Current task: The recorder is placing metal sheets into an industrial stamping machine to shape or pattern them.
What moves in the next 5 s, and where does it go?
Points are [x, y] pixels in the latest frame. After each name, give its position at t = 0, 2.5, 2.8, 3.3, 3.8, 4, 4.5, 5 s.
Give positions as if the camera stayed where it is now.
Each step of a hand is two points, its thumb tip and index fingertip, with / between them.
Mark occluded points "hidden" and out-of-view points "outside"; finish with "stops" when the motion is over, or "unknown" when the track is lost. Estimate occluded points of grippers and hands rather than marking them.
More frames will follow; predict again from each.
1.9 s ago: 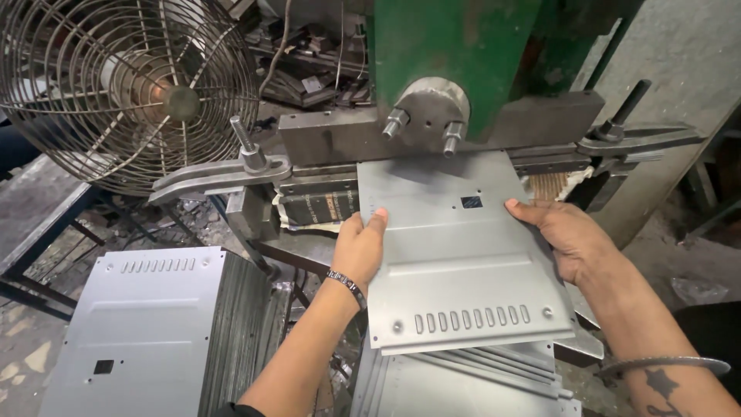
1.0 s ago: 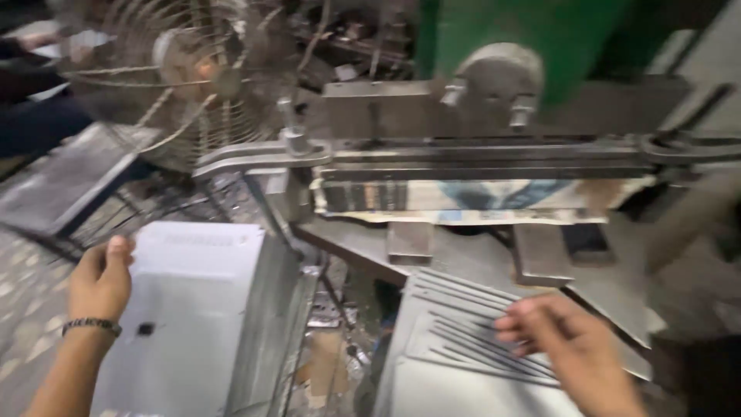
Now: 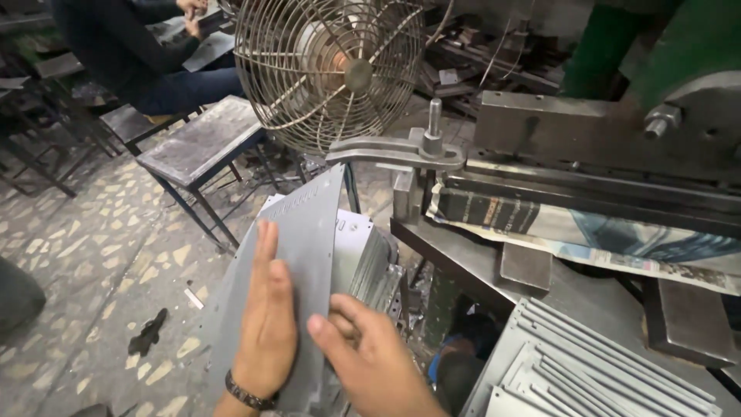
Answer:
grey vented metal sheet: [281, 295] hidden [669, 346] [675, 310] [677, 312] [670, 314] outside [667, 327]
grey vented metal sheet: [351, 246] [297, 283] [309, 275] stops
left hand: [283, 275]/[275, 234] [343, 268]/[329, 242] [550, 289]/[533, 281] [555, 254]/[527, 242] [555, 255]/[525, 242] [552, 257]/[528, 243] [570, 399]/[566, 364] [547, 253]/[482, 228]

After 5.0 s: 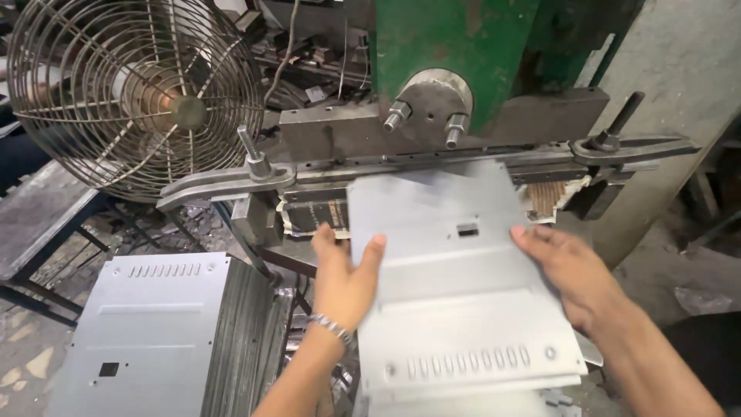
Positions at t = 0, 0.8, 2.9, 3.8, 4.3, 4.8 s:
grey vented metal sheet: [455, 272] [458, 253] [467, 388] [464, 384] [455, 380] [450, 381]
stack of bent metal sheets: [463, 404] [463, 404] [468, 370] [465, 371] [456, 373] [451, 373]
left hand: [379, 241]/[331, 234] [383, 221]/[392, 224] [401, 360]/[373, 330] [388, 345]/[385, 336] [385, 329]/[374, 323] [380, 324]/[367, 325]
right hand: [515, 233]/[502, 241] [513, 212]/[504, 221] unknown

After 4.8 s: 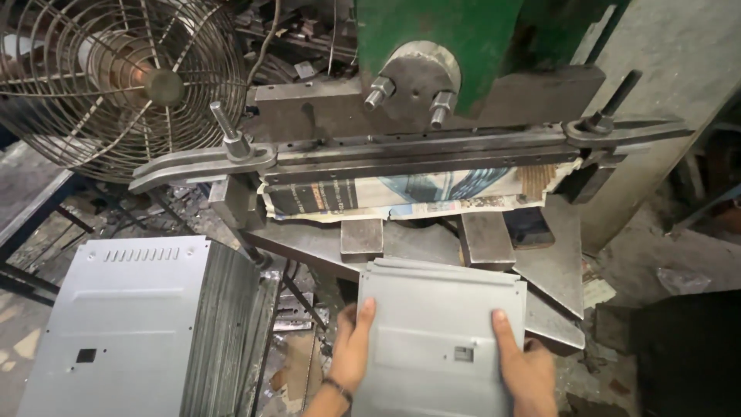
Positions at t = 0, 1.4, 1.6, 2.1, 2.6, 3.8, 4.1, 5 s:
grey vented metal sheet: [438, 359] [446, 342] [440, 365] [443, 365] [441, 383] [435, 377] stops
grey vented metal sheet: [123, 324] [123, 324] [123, 324] [123, 324] [123, 324] [161, 395] [367, 294] [444, 236]
stack of bent metal sheets: [438, 353] [445, 338] [441, 347] [442, 359] [437, 395] stops
left hand: [367, 304]/[356, 305] [388, 279]/[374, 291] [380, 312]/[365, 315] [383, 297]/[358, 296] [386, 295]/[379, 311] outside [277, 314]/[295, 314] [373, 236]/[386, 256]
right hand: [498, 318]/[510, 330] [520, 305]/[506, 320] [507, 336]/[509, 354] [508, 317]/[509, 339] [515, 320]/[507, 336] [464, 338]/[454, 344] [455, 266]/[431, 278] [499, 218]/[493, 232]

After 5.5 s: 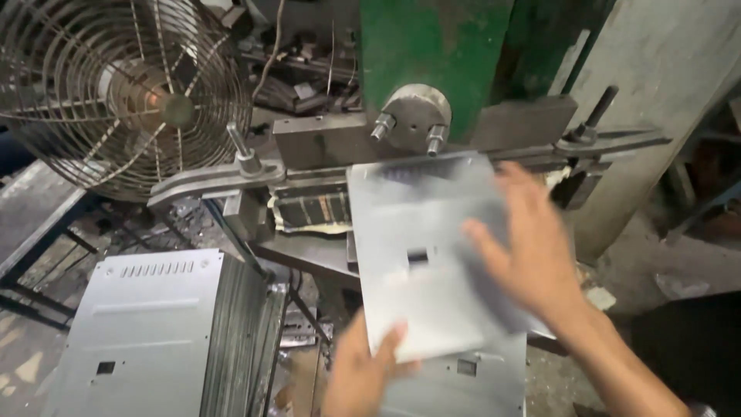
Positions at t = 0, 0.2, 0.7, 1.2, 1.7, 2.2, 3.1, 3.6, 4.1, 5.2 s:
grey vented metal sheet: [440, 255] [434, 304] [440, 259] [442, 243] [445, 242] [444, 244] [441, 360] [430, 376] stops
grey vented metal sheet: [140, 336] [140, 336] [140, 336] [140, 336] [140, 336] [140, 336] [140, 336] [180, 347] [208, 355] [443, 248]
left hand: [399, 317]/[399, 290] [371, 346]/[370, 316] [366, 233]/[349, 230] [372, 219]/[369, 239] [374, 219]/[371, 239] [373, 240]/[375, 231] [363, 330]/[337, 315] unknown
right hand: [467, 234]/[492, 191] [422, 303]/[402, 228] [487, 222]/[479, 228] [487, 204]/[483, 215] [490, 204]/[485, 216] [500, 214]/[494, 223] [494, 374]/[547, 355] [491, 358]/[522, 334] [449, 335]/[439, 334] [495, 229]/[491, 245]

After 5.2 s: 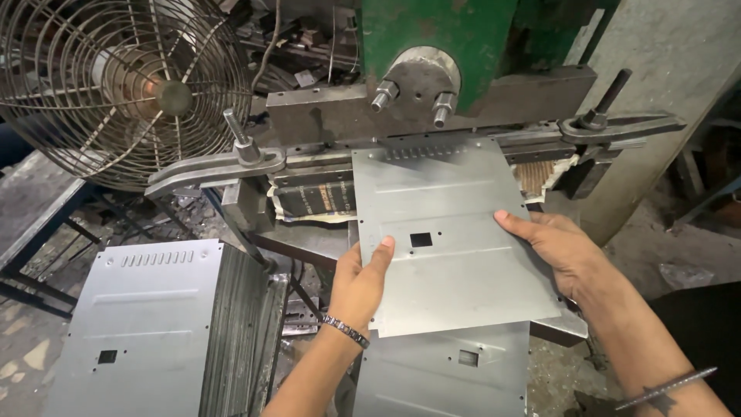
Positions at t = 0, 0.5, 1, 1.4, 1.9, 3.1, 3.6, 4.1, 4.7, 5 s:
grey vented metal sheet: [452, 235] [452, 240] [419, 345] [452, 234] [449, 232] [446, 359] [425, 358] [395, 398] stops
grey vented metal sheet: [142, 327] [142, 327] [142, 327] [142, 327] [142, 327] [142, 327] [142, 327] [145, 386] [362, 276] [435, 236]
left hand: [389, 241]/[398, 241] [401, 276]/[401, 263] [364, 246]/[337, 196] [378, 214]/[380, 215] [377, 211]/[387, 211] [387, 360]/[346, 333] [295, 281]/[276, 273] [87, 416]/outside [304, 283]/[323, 279] [378, 231]/[390, 240]
right hand: [502, 216]/[497, 233] [501, 214]/[533, 198] [427, 306]/[434, 298] [504, 199]/[491, 222] [496, 194]/[488, 213] [509, 379]/[575, 372] [518, 360]/[573, 345] [499, 341]/[529, 329] [463, 255]/[445, 271] [507, 219]/[500, 231]

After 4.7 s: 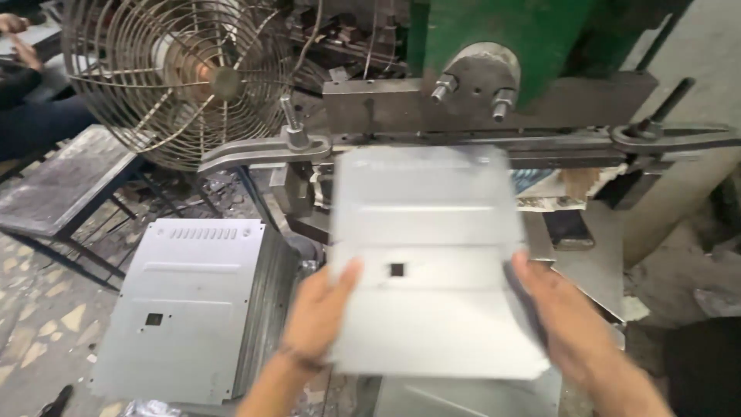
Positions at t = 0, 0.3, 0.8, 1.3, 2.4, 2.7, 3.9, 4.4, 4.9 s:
grey vented metal sheet: [431, 264] [506, 231] [509, 233] [512, 309] [499, 237] [500, 234] [481, 357] stops
left hand: [353, 269]/[369, 268] [433, 224]/[442, 235] [433, 223]/[441, 232] [435, 379]/[440, 346] [422, 195]/[429, 207] [422, 193]/[429, 206] [422, 349]/[367, 312] [178, 218]/[156, 221] [84, 355]/[58, 368]
right hand: [519, 256]/[495, 272] [567, 225]/[556, 237] [564, 226]/[557, 238] [481, 287]/[477, 210] [565, 207]/[558, 212] [565, 206]/[557, 209] [525, 381]/[596, 377] [580, 364]/[645, 369] [548, 341]/[599, 327]

